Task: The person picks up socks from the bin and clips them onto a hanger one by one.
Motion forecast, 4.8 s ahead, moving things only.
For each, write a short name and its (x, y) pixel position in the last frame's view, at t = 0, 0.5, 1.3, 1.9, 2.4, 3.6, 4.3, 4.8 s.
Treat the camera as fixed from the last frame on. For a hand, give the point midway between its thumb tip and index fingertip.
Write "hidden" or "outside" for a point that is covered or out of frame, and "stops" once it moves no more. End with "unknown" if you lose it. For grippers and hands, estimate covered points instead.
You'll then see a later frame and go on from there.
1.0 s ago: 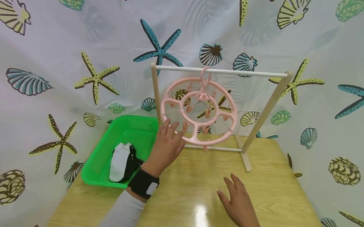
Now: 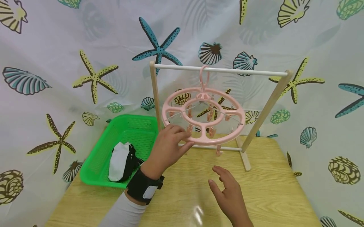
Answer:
left hand: (193, 138) (194, 141) (193, 141) (190, 141) (189, 142) (172, 133) (136, 136) (126, 151)
right hand: (210, 171) (197, 161) (226, 151) (214, 154) stops

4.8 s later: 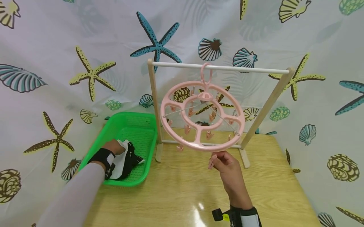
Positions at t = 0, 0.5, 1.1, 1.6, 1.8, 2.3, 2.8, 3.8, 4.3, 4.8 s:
white sock: (119, 161) (122, 160) (132, 145) (148, 142) (154, 143) (162, 151) (175, 169) (207, 179) (209, 176) (206, 177)
left hand: (125, 149) (124, 148) (133, 136) (150, 130) (154, 132) (163, 142) (179, 160) (202, 166) (203, 166) (201, 164)

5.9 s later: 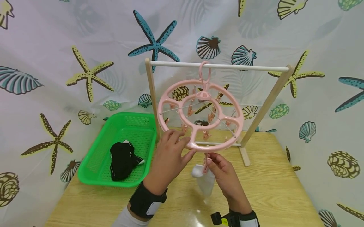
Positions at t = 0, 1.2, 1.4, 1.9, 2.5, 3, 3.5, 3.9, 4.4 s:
white sock: (205, 180) (189, 164) stops
left hand: (194, 144) (189, 142) (186, 141) (180, 140) (178, 140) (179, 141) (178, 140) (178, 139) (161, 128)
right hand: (206, 154) (214, 154) (219, 156) (234, 148) (220, 149) (218, 147) (216, 153) stops

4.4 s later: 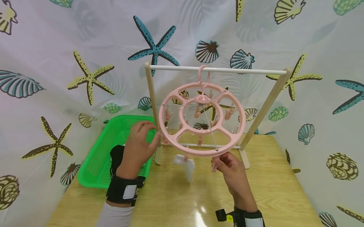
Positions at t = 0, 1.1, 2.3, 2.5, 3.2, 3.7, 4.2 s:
black sock: (117, 158) (123, 165) (125, 157) (131, 154) (180, 180) (202, 187) (210, 185)
left hand: (161, 130) (123, 149) (128, 141) (135, 136) (182, 166) (202, 175) (207, 170)

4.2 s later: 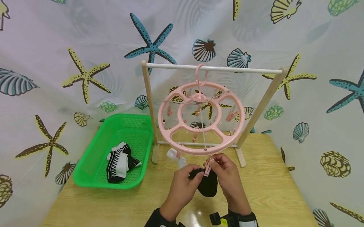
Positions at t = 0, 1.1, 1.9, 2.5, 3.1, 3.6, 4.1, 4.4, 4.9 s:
black sock: (207, 183) (202, 181) (202, 179) (206, 175) (195, 164) stops
left hand: (204, 168) (202, 166) (187, 149) (189, 148) (188, 147) (185, 146) (183, 145) stops
right hand: (209, 157) (205, 158) (205, 158) (207, 156) (211, 155) (227, 152) (227, 140) (223, 137) (222, 139)

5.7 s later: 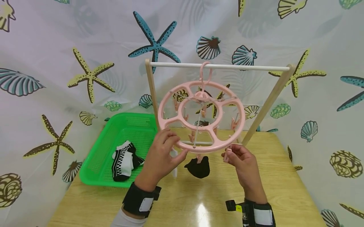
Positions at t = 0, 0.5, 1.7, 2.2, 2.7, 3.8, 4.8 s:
pink round clip hanger: (201, 114) (211, 110) (209, 110) stops
black and white checkered sock: (122, 163) (122, 163) (124, 163) (125, 162) (128, 158) (152, 146) (205, 176)
left hand: (184, 145) (182, 147) (126, 145) (127, 145) (130, 143) (154, 137) (202, 169)
right hand: (225, 147) (223, 149) (221, 150) (222, 150) (221, 150) (220, 150) (217, 151)

